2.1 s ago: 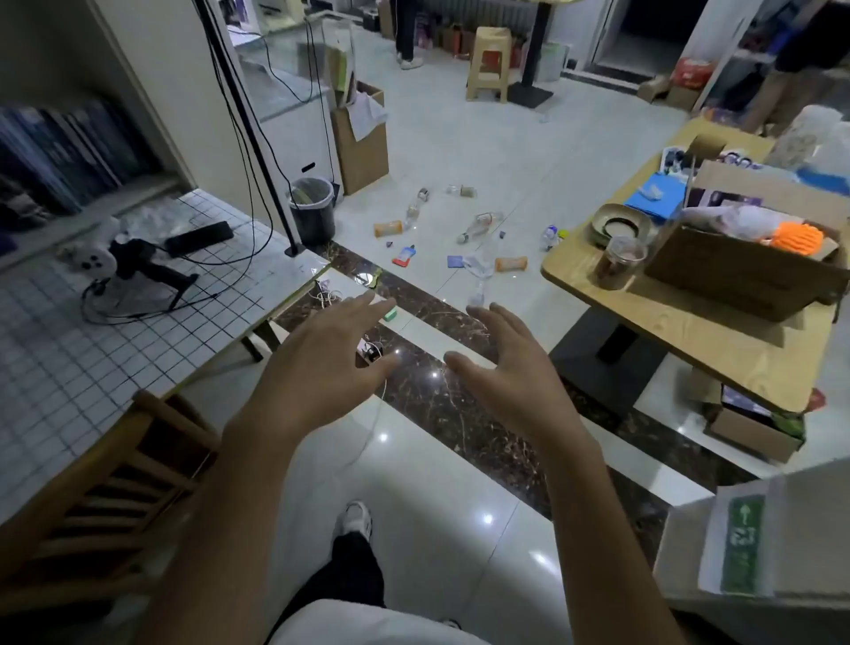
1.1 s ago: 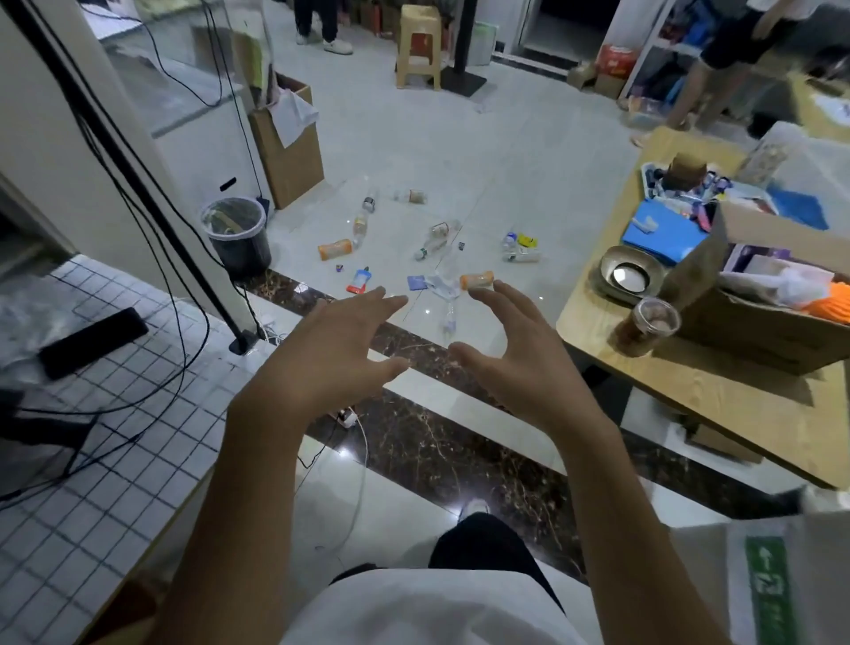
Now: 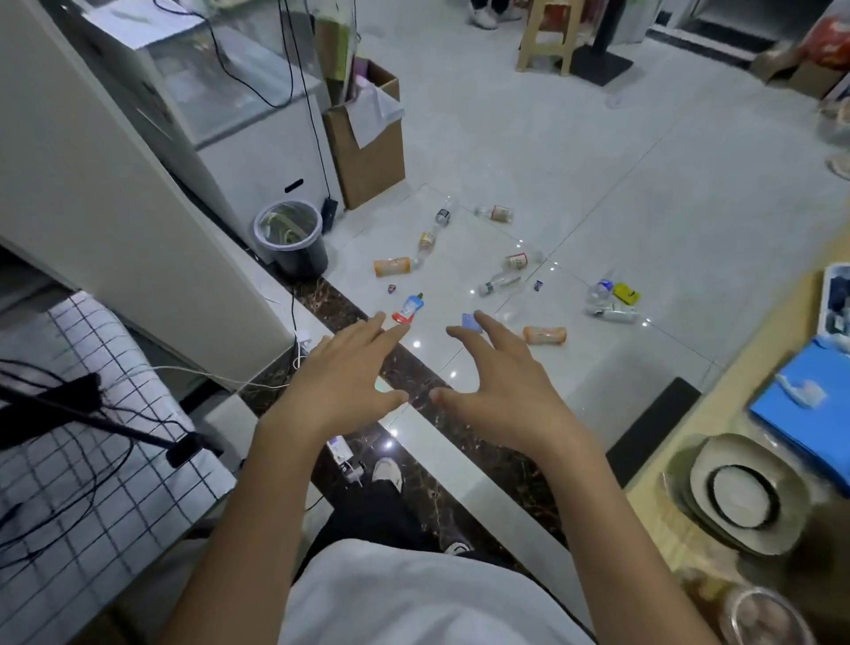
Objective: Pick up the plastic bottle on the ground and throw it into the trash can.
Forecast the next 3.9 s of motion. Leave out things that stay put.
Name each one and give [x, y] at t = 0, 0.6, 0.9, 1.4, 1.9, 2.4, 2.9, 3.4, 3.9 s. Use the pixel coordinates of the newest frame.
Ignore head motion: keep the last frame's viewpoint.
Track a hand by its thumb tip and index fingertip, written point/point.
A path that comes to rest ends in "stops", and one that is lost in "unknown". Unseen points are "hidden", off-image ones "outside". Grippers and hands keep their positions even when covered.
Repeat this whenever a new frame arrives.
left hand: [408, 387]/[406, 314] [365, 201]/[368, 143] [354, 176]/[359, 123] [359, 132]/[354, 90] [386, 82]/[369, 47] [357, 43]/[341, 18] [333, 15]/outside [356, 107]/[347, 83] [375, 202]/[363, 183]
right hand: [432, 387]/[446, 319] [384, 195]/[406, 154] [369, 165]/[391, 133] [388, 111]/[396, 83] [402, 63]/[401, 42] [382, 45]/[386, 25] [349, 22]/outside [371, 103]/[373, 81] [396, 201]/[395, 184]

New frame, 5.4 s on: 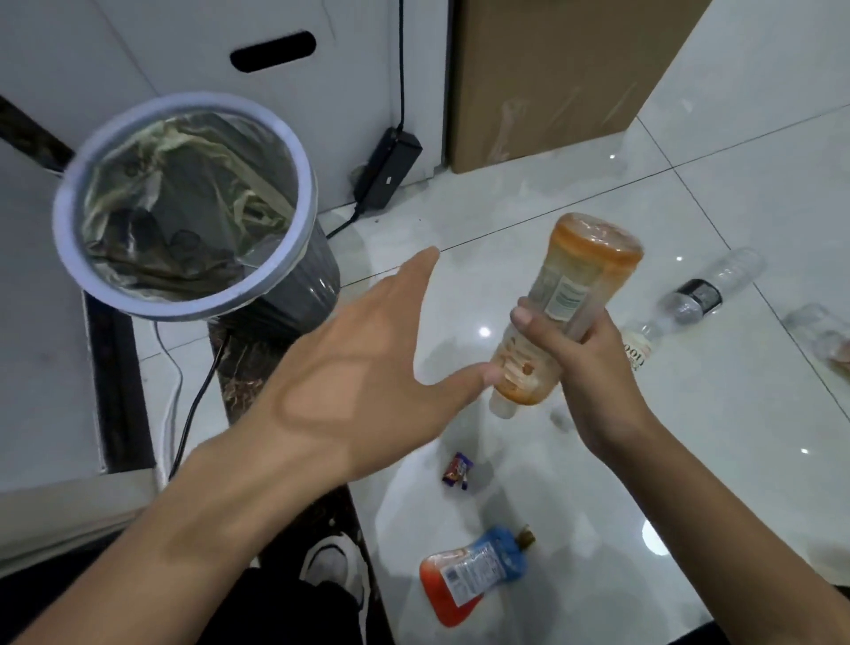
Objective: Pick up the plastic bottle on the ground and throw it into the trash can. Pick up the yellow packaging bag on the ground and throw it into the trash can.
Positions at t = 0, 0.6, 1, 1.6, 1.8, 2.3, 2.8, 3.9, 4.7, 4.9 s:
clear plastic bottle with orange label: [564, 309] [260, 114] [49, 78] [209, 235] [209, 235] [209, 235] [209, 235] [209, 235] hidden hidden
left hand: [504, 366]/[440, 214] [246, 267]/[205, 171] [79, 157]/[27, 130] [182, 250]/[18, 102] [246, 275]/[116, 64] [447, 339]/[479, 172] unknown
right hand: [508, 321]/[525, 294] [88, 188]/[101, 110] outside/[36, 20] [195, 269]/[205, 96] [302, 296]/[319, 142] [499, 356]/[533, 261] unknown

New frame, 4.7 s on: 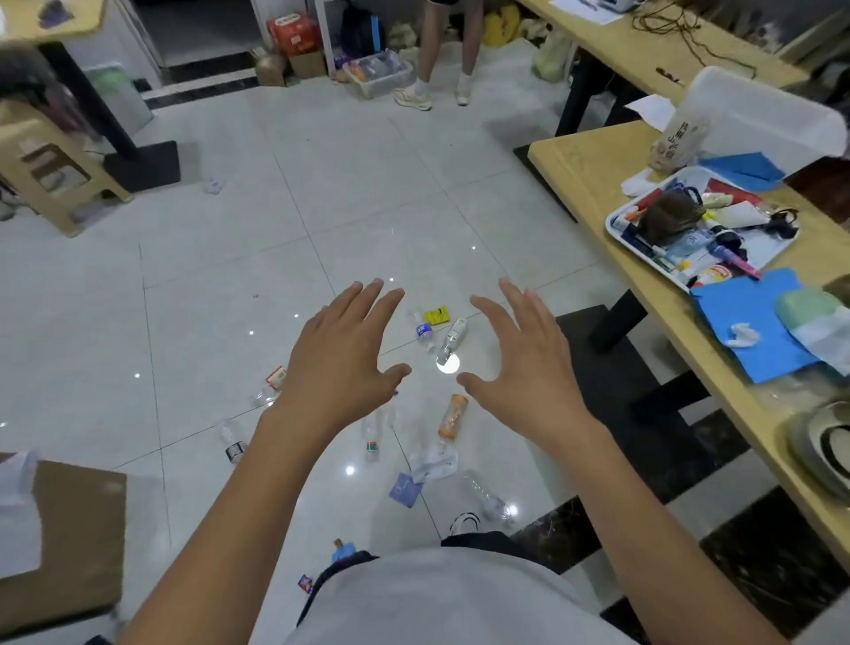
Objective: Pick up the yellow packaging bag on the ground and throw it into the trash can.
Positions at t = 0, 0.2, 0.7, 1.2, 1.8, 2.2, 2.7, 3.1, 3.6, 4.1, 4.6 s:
yellow packaging bag: [436, 317] [436, 317] [436, 317] [436, 317] [436, 317] [436, 317] [436, 317] [436, 317] [436, 317] [435, 320] [434, 283]
left hand: [411, 362]/[396, 281] [442, 341]/[428, 262] [463, 271]/[446, 205] [409, 172]/[388, 127] [386, 130]/[364, 93] [401, 142]/[367, 112] [419, 218]/[392, 203] [426, 273]/[398, 257] [432, 310]/[405, 299] [441, 323]/[412, 312] [434, 293]/[407, 274]
right hand: [458, 370]/[474, 293] [481, 340]/[494, 267] [487, 266]/[494, 204] [421, 160]/[414, 118] [415, 126]/[408, 93] [418, 141]/[397, 106] [432, 208]/[415, 179] [432, 265]/[418, 241] [428, 310]/[421, 293] [447, 321]/[434, 313] [447, 281]/[430, 274]

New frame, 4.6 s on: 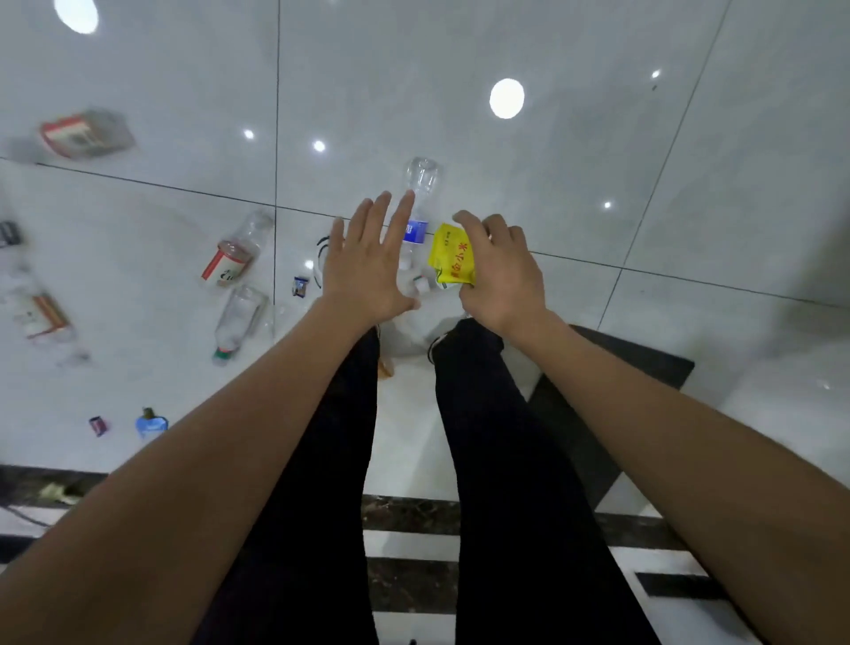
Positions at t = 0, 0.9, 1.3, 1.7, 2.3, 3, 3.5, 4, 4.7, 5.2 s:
yellow packaging bag: [453, 255] hidden hidden hidden hidden hidden outside outside outside outside

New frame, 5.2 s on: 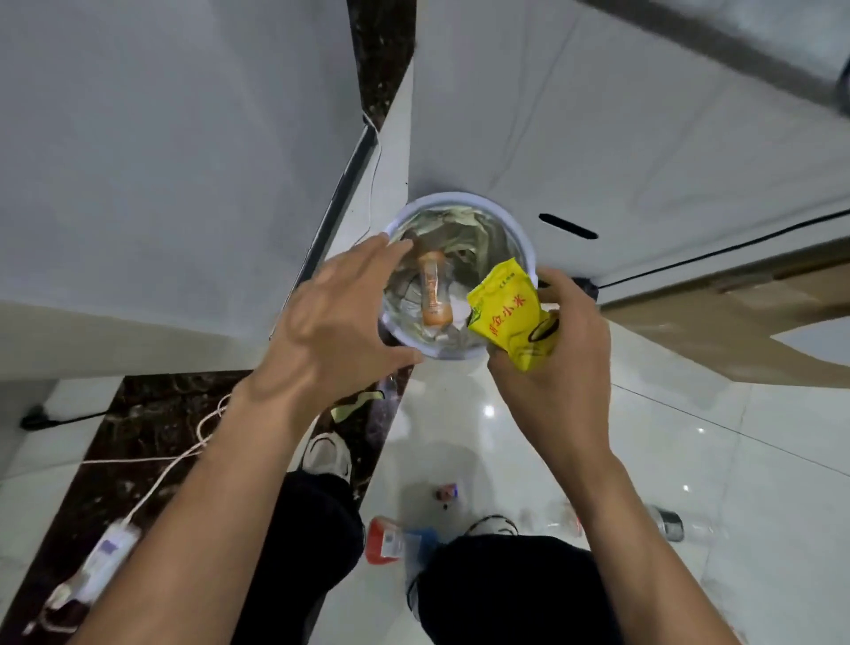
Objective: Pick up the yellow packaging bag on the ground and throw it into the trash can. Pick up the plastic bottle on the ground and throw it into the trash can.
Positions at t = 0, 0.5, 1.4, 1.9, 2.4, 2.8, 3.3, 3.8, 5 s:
yellow packaging bag: [513, 314] [483, 303] [438, 271] [423, 331] stops
left hand: [429, 360]/[408, 237] [420, 339]/[425, 255] [431, 270]/[426, 266] [446, 337]/[446, 248] [434, 344]/[436, 255] [446, 381]/[449, 255] unknown
right hand: [494, 348]/[530, 274] [468, 327]/[498, 271] [456, 332]/[499, 254] [474, 316]/[502, 253] [463, 322]/[482, 259] [484, 401]/[517, 318] unknown

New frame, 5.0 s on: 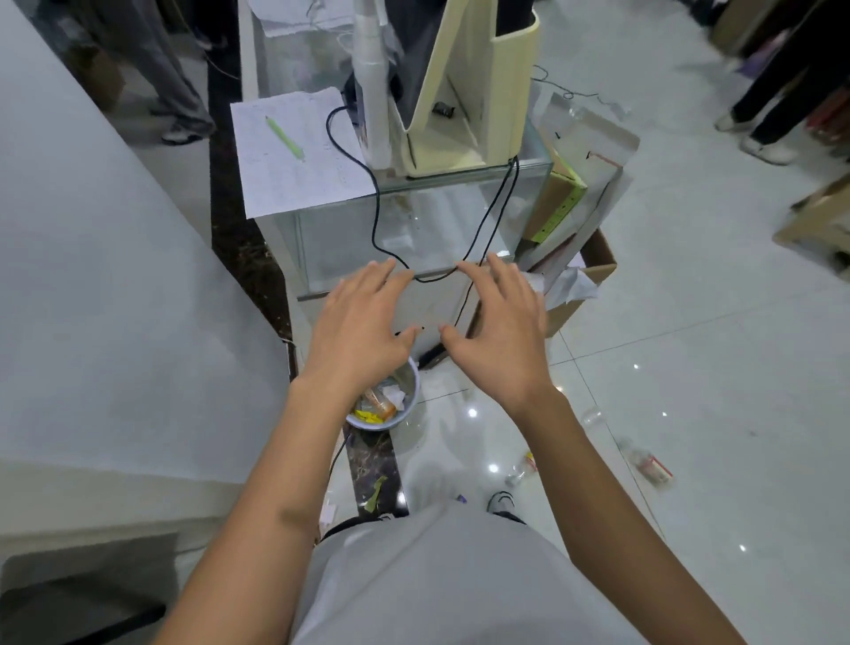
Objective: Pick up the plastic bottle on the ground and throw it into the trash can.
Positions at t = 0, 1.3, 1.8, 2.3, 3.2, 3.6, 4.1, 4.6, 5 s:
left hand: [415, 326]/[406, 268] [831, 511]/outside outside outside outside outside outside outside outside
right hand: [444, 323]/[462, 262] outside outside outside outside outside outside outside outside

